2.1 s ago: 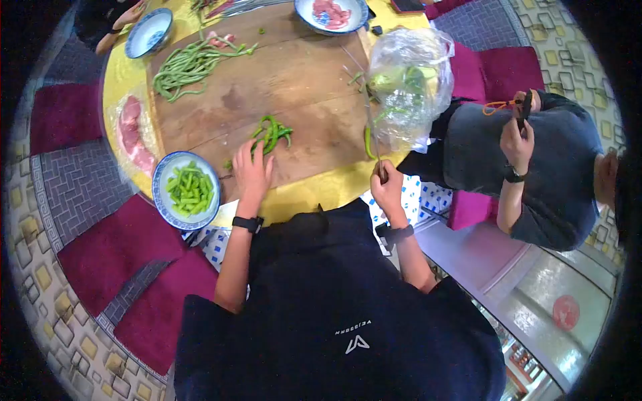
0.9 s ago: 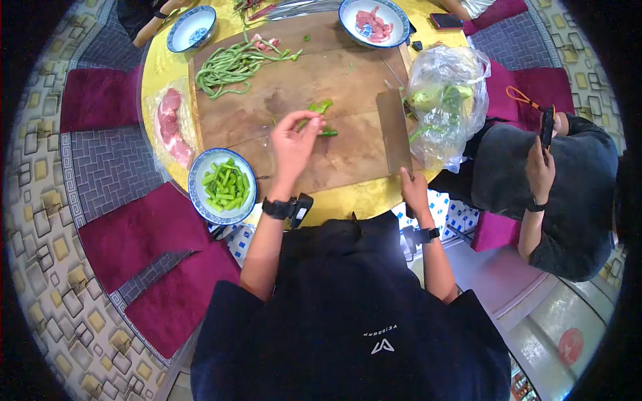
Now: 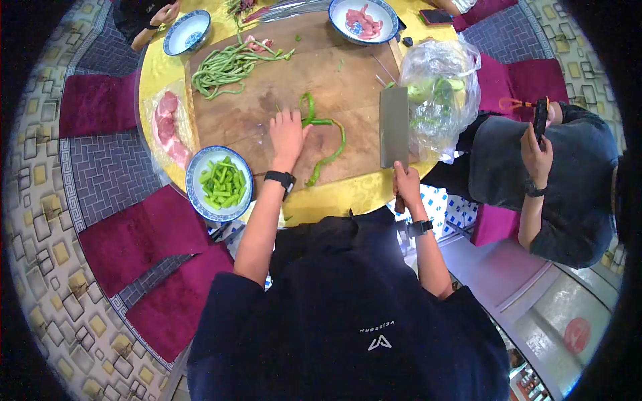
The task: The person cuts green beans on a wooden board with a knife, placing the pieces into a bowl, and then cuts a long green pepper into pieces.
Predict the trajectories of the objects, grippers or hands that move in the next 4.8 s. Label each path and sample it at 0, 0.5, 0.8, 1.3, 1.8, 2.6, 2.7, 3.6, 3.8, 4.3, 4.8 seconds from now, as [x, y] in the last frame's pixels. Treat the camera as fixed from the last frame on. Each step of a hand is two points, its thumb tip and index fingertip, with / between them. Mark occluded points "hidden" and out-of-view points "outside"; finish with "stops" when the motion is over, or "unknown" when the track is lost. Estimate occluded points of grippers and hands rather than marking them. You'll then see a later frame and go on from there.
steel cleaver: [394, 130] [390, 129] [389, 141] [368, 140] [354, 138] [352, 136] [354, 137] [343, 140] [337, 138] [339, 138] [329, 143]
long curved green pepper: [340, 148] [313, 103] [351, 148] [339, 154] [332, 153] [341, 148] [342, 149] [338, 148] [338, 148] [330, 160] [328, 162]
long hooked light green pepper: [309, 108] [267, 116] stops
straight dark green pepper: [307, 121] [272, 107] stops
left hand: [308, 130]/[296, 111] [323, 125]/[310, 117] [333, 145]/[335, 139] [323, 156]/[328, 150] [319, 155]/[322, 149] [333, 153]/[334, 146] [333, 154]/[334, 147] [335, 159]/[331, 157] [333, 161]/[330, 155] [314, 175]/[325, 164] [312, 171]/[319, 162]
right hand: [396, 162]/[396, 178] [395, 163]/[394, 178] [401, 175]/[404, 187] [387, 177]/[395, 188] [373, 166]/[383, 177] [371, 170]/[380, 180] [371, 170]/[381, 182] [360, 174]/[369, 185] [354, 172]/[363, 183] [357, 176]/[366, 187] [348, 176]/[361, 188]

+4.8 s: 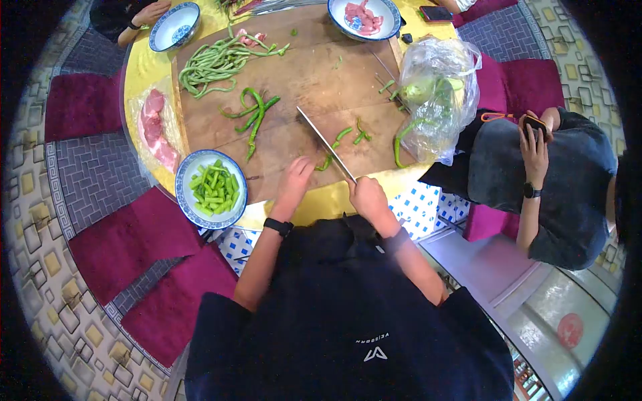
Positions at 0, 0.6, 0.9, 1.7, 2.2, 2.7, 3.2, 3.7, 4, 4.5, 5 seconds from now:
steel cleaver: [327, 145] [325, 150] [318, 150] [393, 167] [398, 162] [409, 152] [379, 149] [408, 151] [399, 152] [381, 181] [383, 178]
long hooked light green pepper: [260, 116] [260, 116] [260, 116] [260, 116] [260, 116] [260, 116] [260, 116] [305, 88] [339, 156] stops
left hand: [308, 174]/[316, 164] [312, 168]/[313, 163] [311, 169]/[313, 163] [349, 113]/[346, 105] [368, 149]/[371, 115] [353, 141]/[348, 137] [261, 154]/[245, 147] [301, 109]/[298, 96] [336, 158]/[342, 152] [329, 149]/[330, 142] [334, 149]/[332, 143]
right hand: [347, 180]/[360, 191] [348, 186]/[358, 197] [341, 184]/[354, 194] [406, 211]/[409, 221] [414, 204]/[418, 214] [423, 192]/[422, 199] [404, 183]/[409, 191] [423, 189]/[423, 195] [419, 190]/[423, 201] [410, 208]/[420, 217] [409, 204]/[418, 211]

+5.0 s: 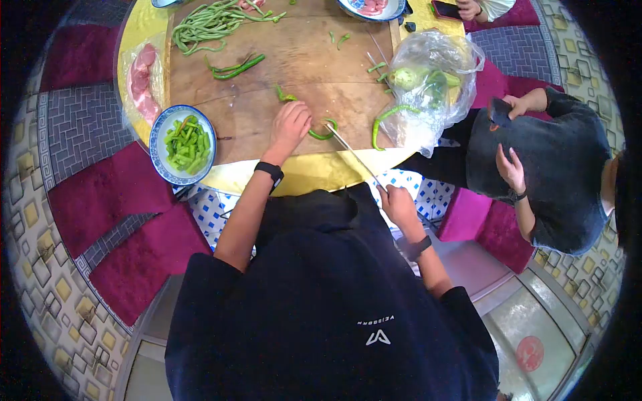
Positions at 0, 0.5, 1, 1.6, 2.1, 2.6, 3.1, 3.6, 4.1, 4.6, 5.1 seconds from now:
steel cleaver: [356, 157] [355, 142] [336, 139] [329, 137] [330, 123] [317, 124] [305, 124] [301, 119] [290, 133] [286, 129] [345, 141]
long hooked light green pepper: [311, 131] [303, 125] [305, 130] [305, 128] [305, 123] [300, 128] [291, 130] [285, 125] [279, 127] [277, 126] hidden
left hand: [309, 120]/[309, 113] [288, 133]/[297, 125] [297, 133]/[294, 130] [294, 136]/[294, 129] [303, 131]/[299, 127] [300, 134]/[299, 128] [295, 134]/[293, 127] [282, 135]/[280, 130] [273, 134]/[272, 133] [271, 135]/[271, 134] [278, 83]/[275, 77]
right hand: [378, 187]/[387, 197] [374, 177]/[383, 187] [360, 174]/[370, 185] [352, 168]/[362, 179] [345, 167]/[353, 179] [329, 160]/[339, 176] [319, 165]/[328, 179] [313, 155]/[326, 169] [311, 168]/[323, 182] [307, 164]/[322, 177] [358, 184]/[363, 196]

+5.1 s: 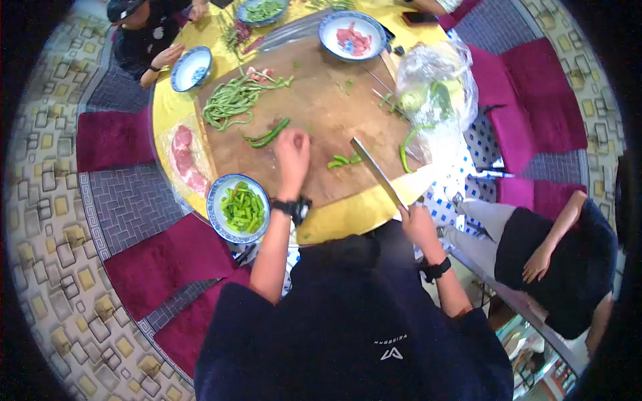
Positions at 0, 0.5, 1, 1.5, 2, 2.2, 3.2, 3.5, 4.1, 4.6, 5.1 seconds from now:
steel cleaver: [378, 173] [406, 192] [404, 187] [397, 182] [410, 179] [409, 180] [414, 181] [419, 187] [405, 181] [422, 195] [402, 175]
straight dark green pepper: [272, 135] [272, 135] [272, 135] [272, 135] [272, 135] [272, 135] [272, 135] [272, 135] [272, 135] [283, 123] [368, 157]
left hand: [308, 139]/[304, 134] [372, 157]/[368, 142] [367, 156]/[359, 151] [358, 159]/[353, 153] [357, 148]/[351, 145] [351, 145]/[342, 144] [353, 145]/[342, 146] [362, 145]/[357, 143] [243, 206]/[231, 202] [279, 132]/[274, 130] [362, 165]/[361, 160]
right hand: [400, 207]/[408, 217] [422, 227]/[424, 237] [420, 221]/[425, 233] [414, 217]/[419, 228] [426, 212]/[431, 223] [429, 214]/[434, 222] [437, 211]/[443, 218] [440, 217]/[445, 224] [427, 212]/[431, 220] [433, 234]/[438, 239] [417, 212]/[422, 223]

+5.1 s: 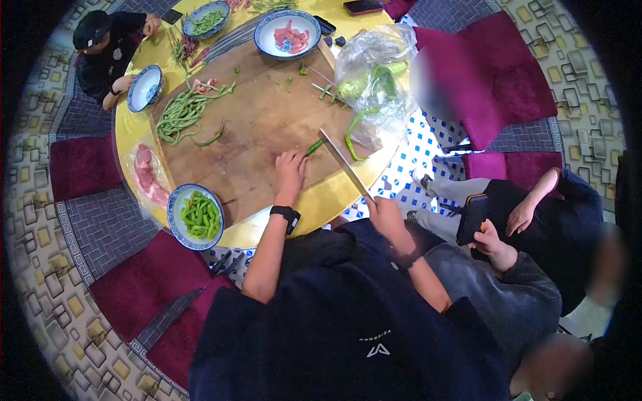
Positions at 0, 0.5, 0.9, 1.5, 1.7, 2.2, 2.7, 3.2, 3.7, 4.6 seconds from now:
steel cleaver: [346, 163] [310, 151] [315, 141] [304, 149] [301, 151] [304, 149] [313, 151] [351, 152] [337, 146] [359, 152]
straight dark green pepper: [311, 150] [308, 153] [297, 156] [302, 160] [301, 158] [293, 155] [293, 151] hidden hidden hidden
thin small green pepper: [208, 141] [208, 141] [208, 141] [208, 141] [208, 141] [208, 141] [208, 141] [208, 141] [208, 141] [287, 125]
left hand: [306, 159]/[305, 155] [305, 162]/[302, 160] [289, 168]/[292, 162] [293, 169]/[294, 164] [292, 166]/[292, 161] [289, 167]/[289, 161] [296, 167]/[292, 154] [315, 144]/[318, 135] [200, 208]/[192, 196] [270, 121]/[268, 120]
right hand: [366, 199]/[375, 209] [333, 182]/[345, 192] [332, 171]/[344, 182] [324, 183]/[335, 193] [320, 182]/[332, 192] [323, 183]/[334, 194] [331, 187]/[340, 199] [363, 191]/[365, 198] [354, 182]/[359, 189] [375, 184]/[380, 196]

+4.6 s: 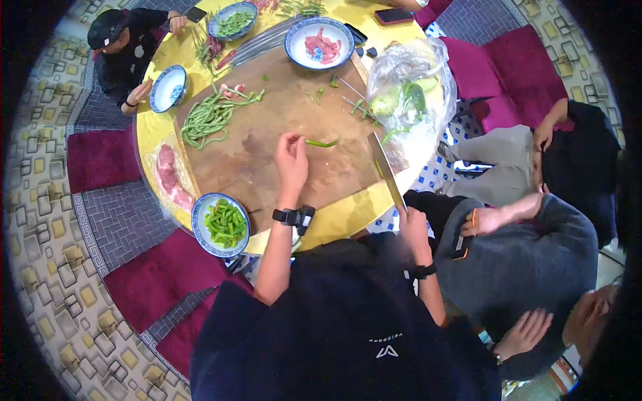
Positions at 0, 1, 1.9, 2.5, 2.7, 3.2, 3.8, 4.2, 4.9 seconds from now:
steel cleaver: [387, 172] [339, 161] [338, 160] [320, 166] [316, 164] [313, 170] [308, 173] [357, 175] [386, 190]
thin small green pepper: [319, 143] [319, 157] [319, 169] [316, 174] [315, 174] [311, 174] [311, 172] [318, 172] [333, 167]
left hand: [302, 138]/[300, 137] [318, 179]/[319, 171] [311, 189]/[312, 179] [310, 188]/[311, 181] [308, 190]/[309, 182] [305, 186]/[305, 182] [302, 187]/[303, 182] [312, 162]/[298, 145] [329, 172]/[329, 162]
right hand: [401, 206]/[405, 218] [360, 194]/[371, 204] [355, 191]/[365, 201] [339, 198]/[350, 207] [335, 194]/[348, 204] [332, 204]/[345, 213] [326, 203]/[341, 212] [371, 215]/[376, 222] [400, 227]/[404, 237]

